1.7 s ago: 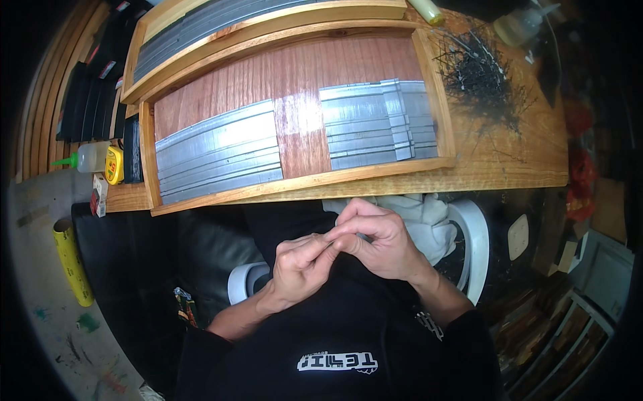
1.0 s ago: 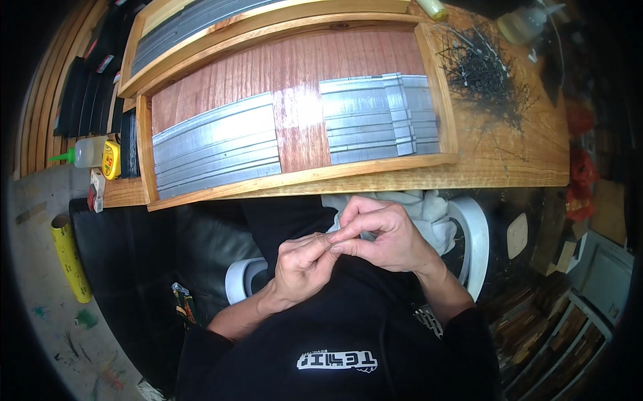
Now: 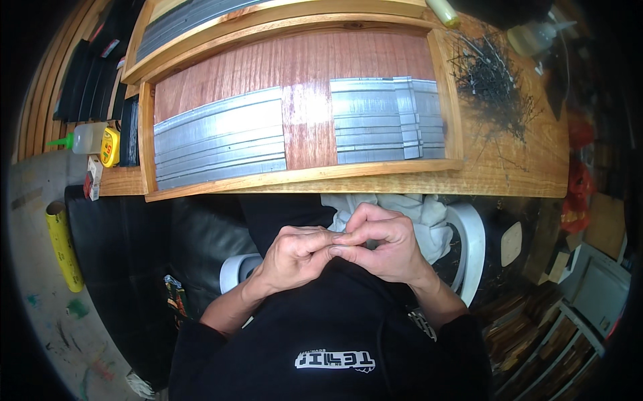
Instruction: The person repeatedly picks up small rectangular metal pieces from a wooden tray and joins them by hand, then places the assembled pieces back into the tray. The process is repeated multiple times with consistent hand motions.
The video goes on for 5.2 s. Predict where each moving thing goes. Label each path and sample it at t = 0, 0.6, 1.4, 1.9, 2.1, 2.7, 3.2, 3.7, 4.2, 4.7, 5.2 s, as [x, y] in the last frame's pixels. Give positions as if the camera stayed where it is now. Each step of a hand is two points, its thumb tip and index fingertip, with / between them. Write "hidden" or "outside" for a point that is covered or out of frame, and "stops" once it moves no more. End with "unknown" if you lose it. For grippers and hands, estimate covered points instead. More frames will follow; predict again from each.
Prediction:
stack of short gray metal strips: [332, 245] [332, 241] [332, 241] [332, 240] [331, 240] [330, 226] [322, 231] [329, 236] [327, 227] [331, 212] [329, 198]
left hand: [338, 249]/[348, 236] [338, 245]/[344, 233] [338, 245]/[344, 234] [336, 242]/[342, 233] [336, 244]/[342, 232] [341, 229]/[347, 219] [328, 217]/[343, 201] [336, 238]/[345, 220] [332, 222]/[341, 206] [333, 205]/[341, 190] [336, 198]/[338, 183]
right hand: [335, 251]/[336, 242] [335, 246]/[343, 236] [336, 245]/[346, 238] [338, 242]/[343, 235] [338, 242]/[343, 235] [511, 151]/[514, 152] [331, 236]/[331, 217] [334, 243]/[335, 226] [336, 228]/[344, 218] [336, 211]/[350, 202] [333, 203]/[352, 197]

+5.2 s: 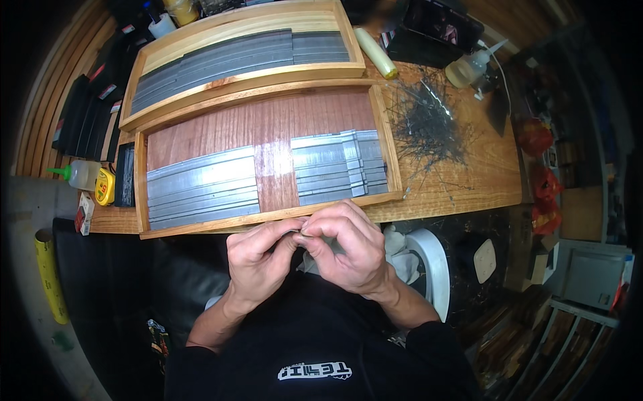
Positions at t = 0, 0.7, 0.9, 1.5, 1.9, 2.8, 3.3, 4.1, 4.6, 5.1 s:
stack of short gray metal strips: [294, 233] [301, 241] [308, 255] [312, 261] [308, 264] [308, 253] [307, 254] [309, 258] [313, 269] [312, 259]
left hand: [301, 233]/[300, 221] [311, 244]/[313, 245] [312, 261]/[313, 261] [319, 267]/[317, 266] [316, 268]/[313, 272] [313, 262]/[308, 259] [313, 262]/[313, 251] [316, 265]/[316, 260] [321, 271]/[325, 267] [318, 251]/[322, 250]
right hand: [298, 235]/[311, 228] [316, 237]/[324, 229] [316, 244]/[321, 238] [315, 253]/[320, 246] [314, 257]/[319, 253] [313, 252]/[319, 249] [313, 252]/[319, 248] [313, 256]/[316, 246] [315, 259]/[315, 254] [312, 240]/[306, 238]

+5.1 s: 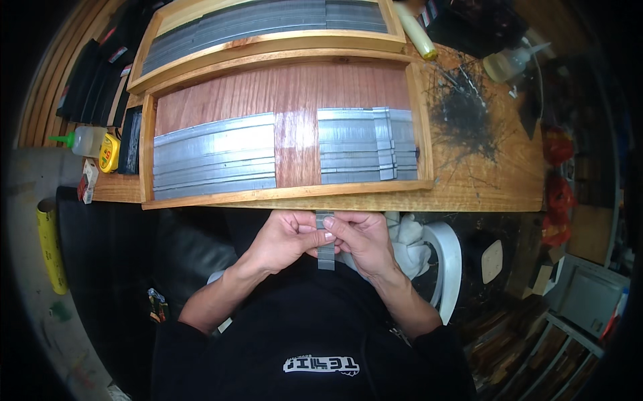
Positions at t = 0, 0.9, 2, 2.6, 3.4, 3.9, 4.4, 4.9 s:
stack of short gray metal strips: [325, 242] [329, 259] [317, 257] [325, 253] [324, 254] [328, 234] [325, 248] [323, 250]
left hand: [333, 234]/[337, 233] [335, 258]/[336, 261] [322, 255]/[325, 252] [333, 251]/[337, 248] [330, 255]/[340, 245] [335, 232]/[348, 218] [331, 252]/[336, 243] [329, 253]/[336, 243]
right hand: [328, 222]/[322, 218] [339, 238]/[341, 227] [446, 34]/[464, 27] [326, 238]/[317, 232] [327, 261]/[323, 248] [330, 235]/[331, 224] [328, 253]/[326, 241] [326, 254]/[325, 245]

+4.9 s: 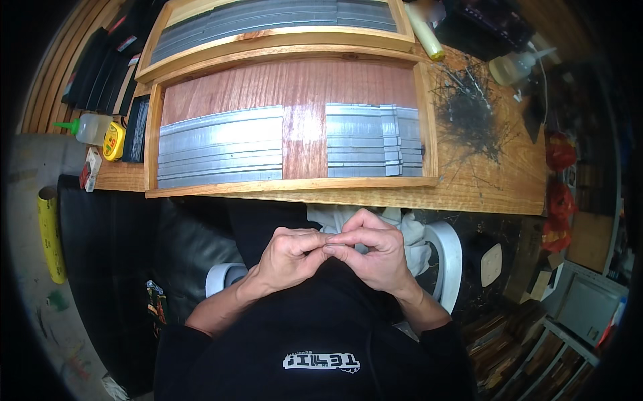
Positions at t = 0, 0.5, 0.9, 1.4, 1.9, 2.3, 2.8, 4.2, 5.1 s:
stack of short gray metal strips: [327, 245] [327, 244] [329, 244] [329, 242] [331, 242] [337, 237] [332, 224] [318, 245] [318, 243]
left hand: [332, 248]/[339, 238] [332, 248]/[338, 237] [334, 249]/[339, 237] [335, 248]/[339, 237] [338, 246]/[342, 234] [344, 242]/[353, 224] [329, 218]/[345, 210] [329, 250]/[334, 243] [326, 250]/[333, 239]
right hand: [330, 248]/[329, 239] [329, 249]/[330, 239] [330, 248]/[334, 240] [331, 245]/[333, 236] [336, 244]/[341, 235] [439, 217]/[435, 212] [338, 227]/[340, 213] [322, 249]/[321, 238] [318, 252]/[320, 237]

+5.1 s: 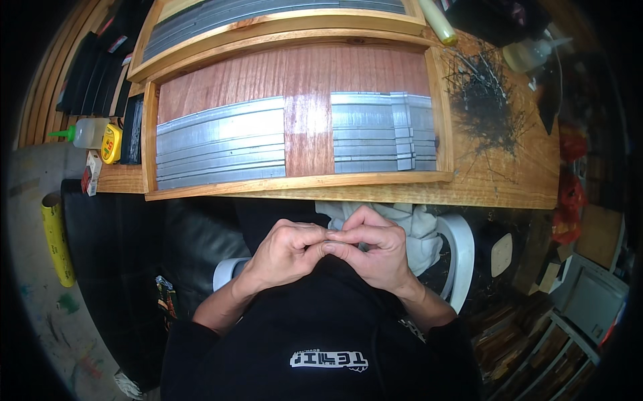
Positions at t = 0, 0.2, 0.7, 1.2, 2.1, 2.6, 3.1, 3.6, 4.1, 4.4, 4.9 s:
stack of short gray metal strips: [327, 241] [333, 235] [329, 232] [320, 247] [324, 246] [326, 245] [328, 245] [334, 243] [334, 237] [348, 249] [314, 232]
left hand: [334, 247]/[341, 235] [337, 249]/[336, 245] [336, 230]/[343, 230] [328, 250]/[333, 244] [331, 251]/[337, 239] [335, 252]/[340, 238] [339, 251]/[344, 236] [343, 248]/[348, 235] [343, 241]/[351, 225] [353, 249]/[367, 231] [321, 231]/[324, 220]
right hand: [326, 250]/[328, 235] [328, 241]/[329, 225] [331, 216]/[323, 211] [324, 250]/[323, 237] [325, 252]/[326, 239] [327, 251]/[332, 239] [333, 250]/[337, 238] [338, 247]/[344, 237] [478, 184]/[483, 178] [379, 261]/[377, 257] [339, 267]/[339, 249]

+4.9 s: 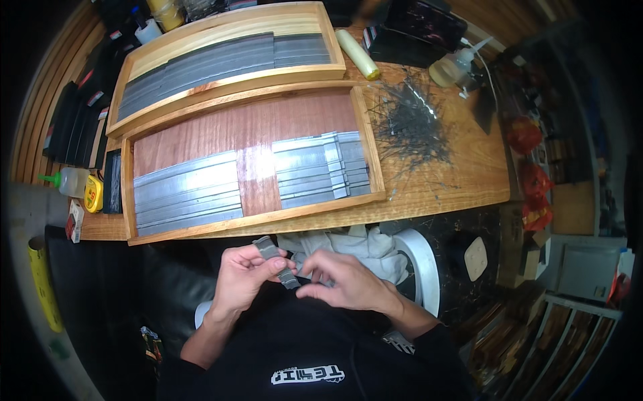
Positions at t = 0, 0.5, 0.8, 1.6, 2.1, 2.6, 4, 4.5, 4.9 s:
stack of short gray metal strips: [276, 264] [293, 261] [306, 244] [302, 259] [302, 273] [301, 275] [302, 284] [291, 261] [276, 259]
left hand: [282, 262]/[284, 252] [298, 264]/[301, 259] [279, 254]/[287, 238] [307, 256]/[311, 252] [310, 267]/[311, 275] [309, 269]/[314, 271] [311, 283]/[314, 280] [291, 257]/[293, 244] [275, 253]/[277, 242]
right hand: [303, 292]/[301, 275] [300, 294]/[292, 289] [306, 273]/[299, 270] [301, 296]/[297, 289] [317, 257]/[313, 255] [313, 258]/[310, 257] [313, 266]/[319, 262] [311, 259]/[309, 251] [315, 273]/[318, 265]

